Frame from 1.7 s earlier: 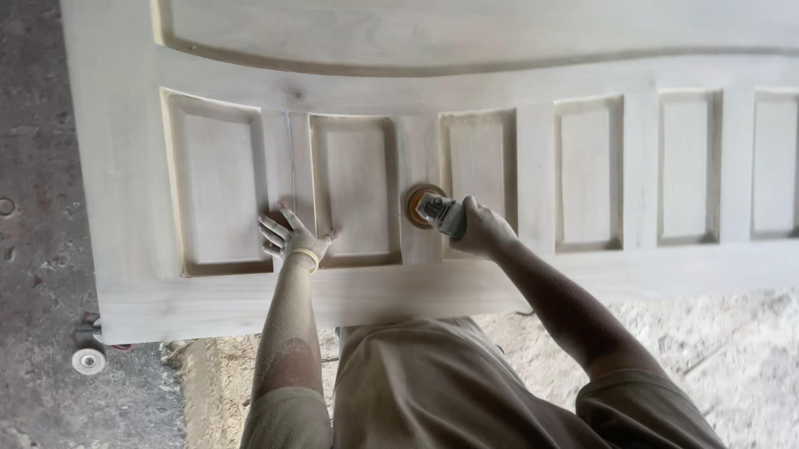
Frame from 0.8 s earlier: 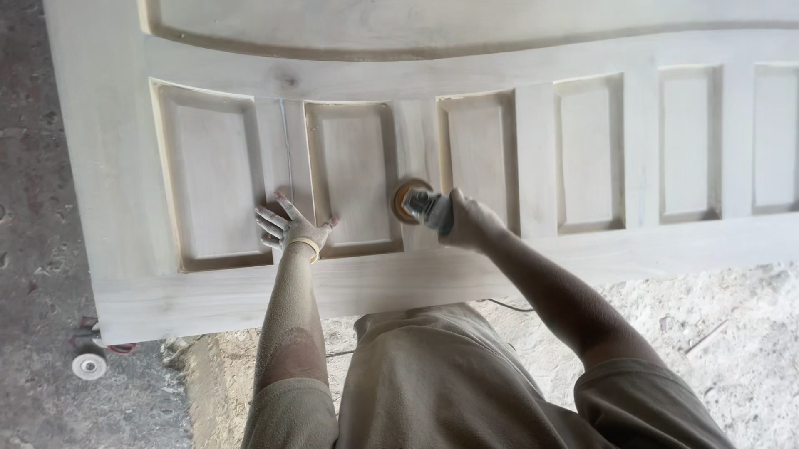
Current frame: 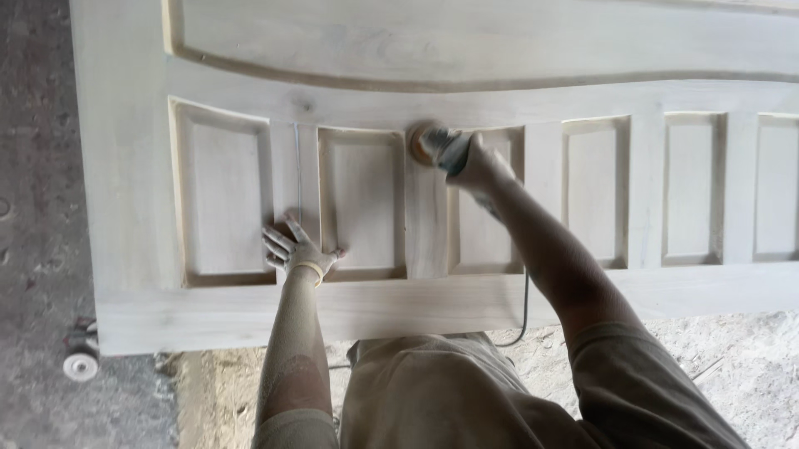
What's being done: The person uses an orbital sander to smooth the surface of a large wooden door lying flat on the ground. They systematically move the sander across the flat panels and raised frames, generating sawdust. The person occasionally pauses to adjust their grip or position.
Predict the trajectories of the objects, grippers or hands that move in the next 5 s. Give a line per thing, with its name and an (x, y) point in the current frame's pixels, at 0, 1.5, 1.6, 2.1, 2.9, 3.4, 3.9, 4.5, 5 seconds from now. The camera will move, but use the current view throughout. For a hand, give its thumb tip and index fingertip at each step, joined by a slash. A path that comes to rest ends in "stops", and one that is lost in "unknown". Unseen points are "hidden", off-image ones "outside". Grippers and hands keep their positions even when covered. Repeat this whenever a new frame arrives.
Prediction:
teal corded sander with orange disc: (449, 152) (564, 319) (559, 313) (567, 246) (692, 230) outside (596, 263) (599, 196) (592, 235)
left hand: (347, 251)/(281, 217) (435, 297)/(432, 256) (434, 285)/(429, 243) (441, 239)/(422, 207) (450, 230)/(433, 199) (449, 219)/(434, 186) (447, 240)/(418, 202) (452, 258)/(418, 217) (454, 259)/(418, 218)
right hand: (451, 184)/(471, 150) (554, 348)/(578, 319) (551, 342)/(570, 316) (575, 277)/(584, 247) (671, 250)/(708, 234) outside (607, 288)/(615, 254) (605, 224)/(618, 191) (602, 260)/(612, 228)

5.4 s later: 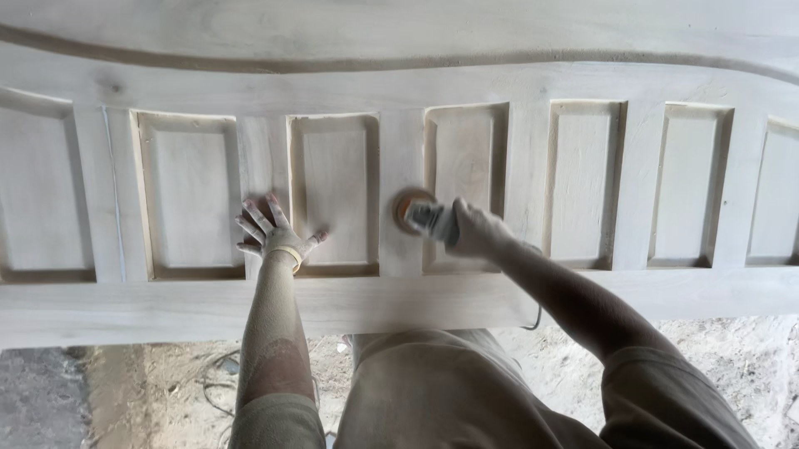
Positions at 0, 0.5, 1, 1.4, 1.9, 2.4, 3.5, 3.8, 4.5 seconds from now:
teal corded sander with orange disc: (439, 222) (444, 124) (438, 212) (412, 246) (419, 127) (430, 259) (559, 204) (561, 143) (570, 155)
left hand: (330, 233)/(269, 192) (330, 233)/(272, 189) (328, 226)/(269, 185) (324, 231)/(267, 187) (320, 231)/(267, 185) (323, 220)/(268, 184) (431, 204)/(371, 182) stops
right hand: (450, 246)/(458, 215) (446, 155)/(468, 112) (450, 238)/(458, 205) (423, 267)/(431, 233) (415, 160)/(442, 125) (438, 286)/(449, 253) (570, 232)/(579, 206) (567, 169)/(578, 140) (572, 181)/(591, 155)

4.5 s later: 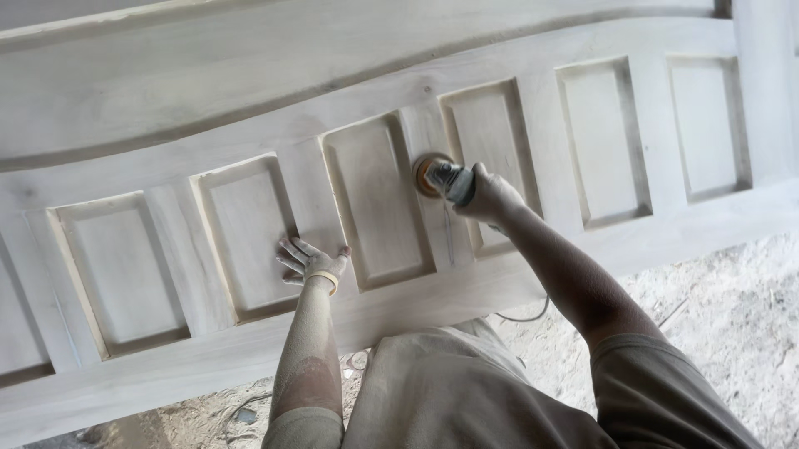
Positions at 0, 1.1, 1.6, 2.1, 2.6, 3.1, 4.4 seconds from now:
teal corded sander with orange disc: (454, 185) (446, 117) (446, 235) (568, 285) (575, 238) (577, 123) (581, 155)
left hand: (349, 249)/(288, 239) (332, 245)/(271, 230) (342, 254)/(310, 250) (443, 257)/(397, 248) (443, 243)/(389, 256) (450, 247)/(396, 257) (466, 249)/(402, 237)
right hand: (460, 210)/(475, 181) (440, 146)/(468, 109) (459, 259)/(465, 226) (580, 308)/(586, 278) (582, 261)/(590, 231) (568, 149)/(598, 119) (587, 183)/(599, 153)

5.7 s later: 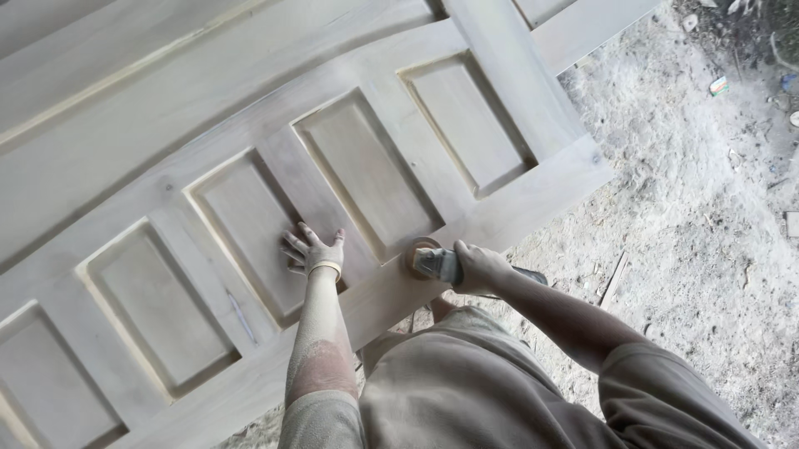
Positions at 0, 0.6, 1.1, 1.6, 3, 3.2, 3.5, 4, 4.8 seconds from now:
teal corded sander with orange disc: (446, 264) (447, 174) (393, 82) (442, 153) (378, 71) (429, 70) (468, 50) (375, 82) (167, 219)
left hand: (341, 229)/(294, 227) (365, 234)/(298, 232) (369, 234)/(303, 230) (363, 236)/(298, 233) (368, 238)/(300, 238) (369, 240)/(301, 239) (370, 238)/(301, 238) (370, 237)/(301, 238) (195, 369)/(146, 378)
right hand: (456, 282)/(460, 255) (457, 196)/(466, 171) (398, 104)/(415, 73) (450, 178)/(463, 152) (377, 98)/(399, 73) (421, 93)/(449, 67) (455, 71)/(490, 52) (362, 102)/(397, 81) (159, 245)/(193, 209)

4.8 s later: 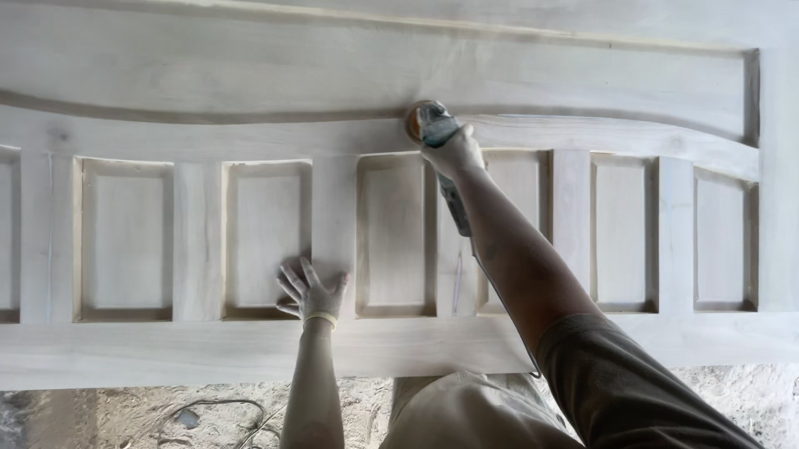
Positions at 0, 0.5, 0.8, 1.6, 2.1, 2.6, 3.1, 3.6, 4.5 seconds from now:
teal corded sander with orange disc: (439, 132) (347, 149) (438, 137) (681, 102) (740, 115) (476, 94) (276, 142) (78, 130) (198, 112)
left hand: (347, 274)/(299, 257) (348, 272)/(300, 258) (357, 254)/(303, 252) (477, 237)/(439, 203) (486, 218)/(445, 191) (467, 228)/(457, 202) (85, 306)/(58, 305) (104, 300)/(75, 298) (124, 286)/(96, 286)
right hand: (422, 150)/(461, 136) (342, 175)/(371, 148) (424, 158)/(461, 138) (655, 110)/(704, 110) (713, 117)/(758, 127) (456, 115)/(503, 97) (255, 162)/(300, 129) (59, 146)/(98, 103) (190, 139)/(229, 107)

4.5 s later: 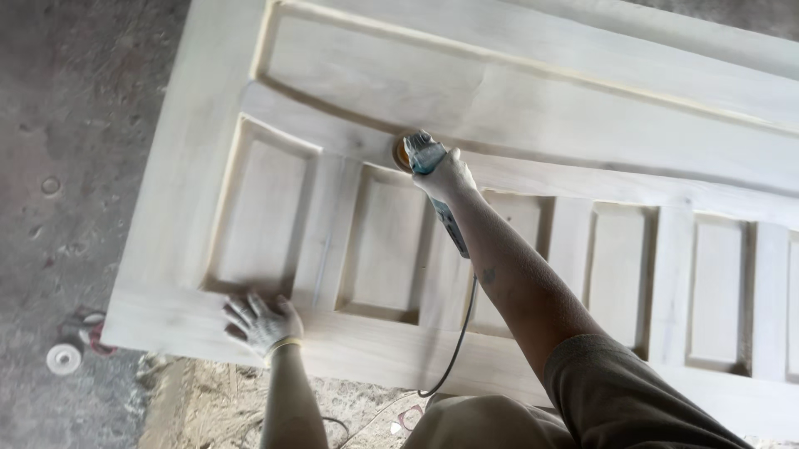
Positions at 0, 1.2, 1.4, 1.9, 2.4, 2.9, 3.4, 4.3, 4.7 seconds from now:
teal corded sander with orange disc: (427, 160) outside outside outside (701, 204) (556, 175) (438, 153) (360, 106) (495, 148)
left hand: (277, 296)/(245, 290) (658, 264)/(631, 235) (662, 263)/(638, 233) (686, 258)/(657, 228) (618, 294)/(615, 263) (323, 268)/(293, 250) (335, 280)/(300, 261) (340, 277)/(304, 259) (340, 273)/(303, 255)
right hand: (415, 180)/(451, 161) (796, 255)/outside outside outside (685, 216)/(706, 209) (540, 184)/(575, 175) (425, 170)/(462, 153) (352, 128)/(385, 104) (481, 162)/(512, 151)

